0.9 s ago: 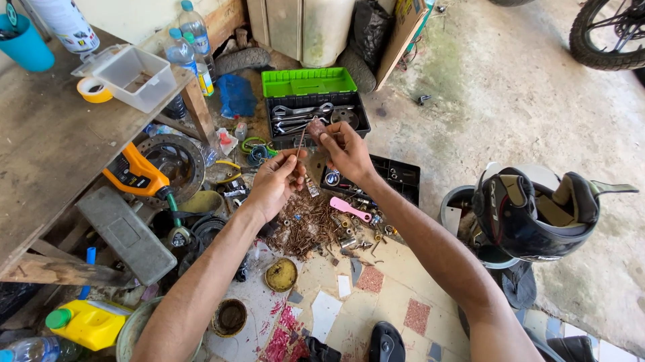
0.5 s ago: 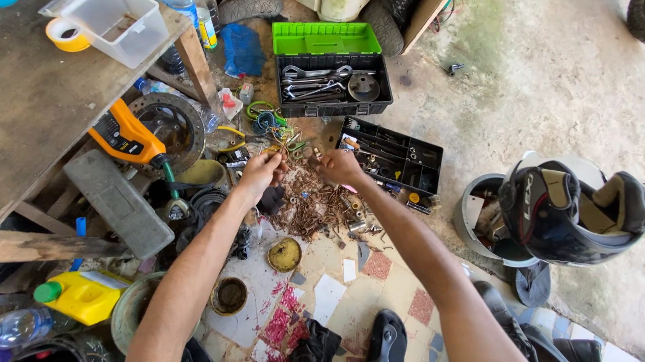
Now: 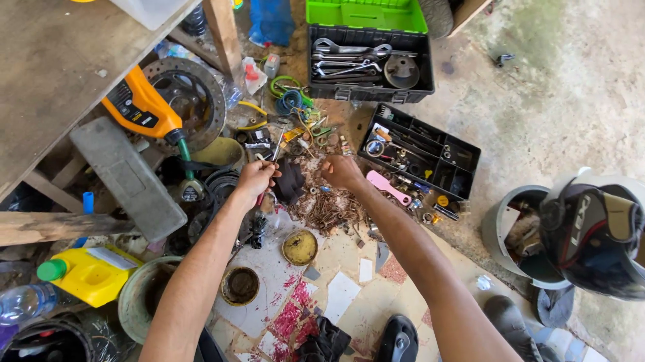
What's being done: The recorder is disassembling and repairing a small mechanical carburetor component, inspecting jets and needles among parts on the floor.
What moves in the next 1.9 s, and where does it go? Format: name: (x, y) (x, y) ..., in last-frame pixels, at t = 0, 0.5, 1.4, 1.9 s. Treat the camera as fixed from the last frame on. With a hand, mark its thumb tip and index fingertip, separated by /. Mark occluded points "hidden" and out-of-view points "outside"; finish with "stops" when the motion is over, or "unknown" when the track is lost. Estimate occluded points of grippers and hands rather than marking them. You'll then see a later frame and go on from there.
thin metal pick with red handle: (272, 164) (261, 163) (266, 136) (329, 122)
black sandpaper sheet: (289, 181) (276, 176) (299, 148) (376, 90)
left hand: (274, 166)/(278, 168) (255, 170)/(259, 170) (271, 138)/(277, 135) (337, 122)/(347, 124)
right hand: (322, 173)/(324, 169) (275, 186)/(273, 164) (298, 145)/(303, 138) (395, 110)/(403, 111)

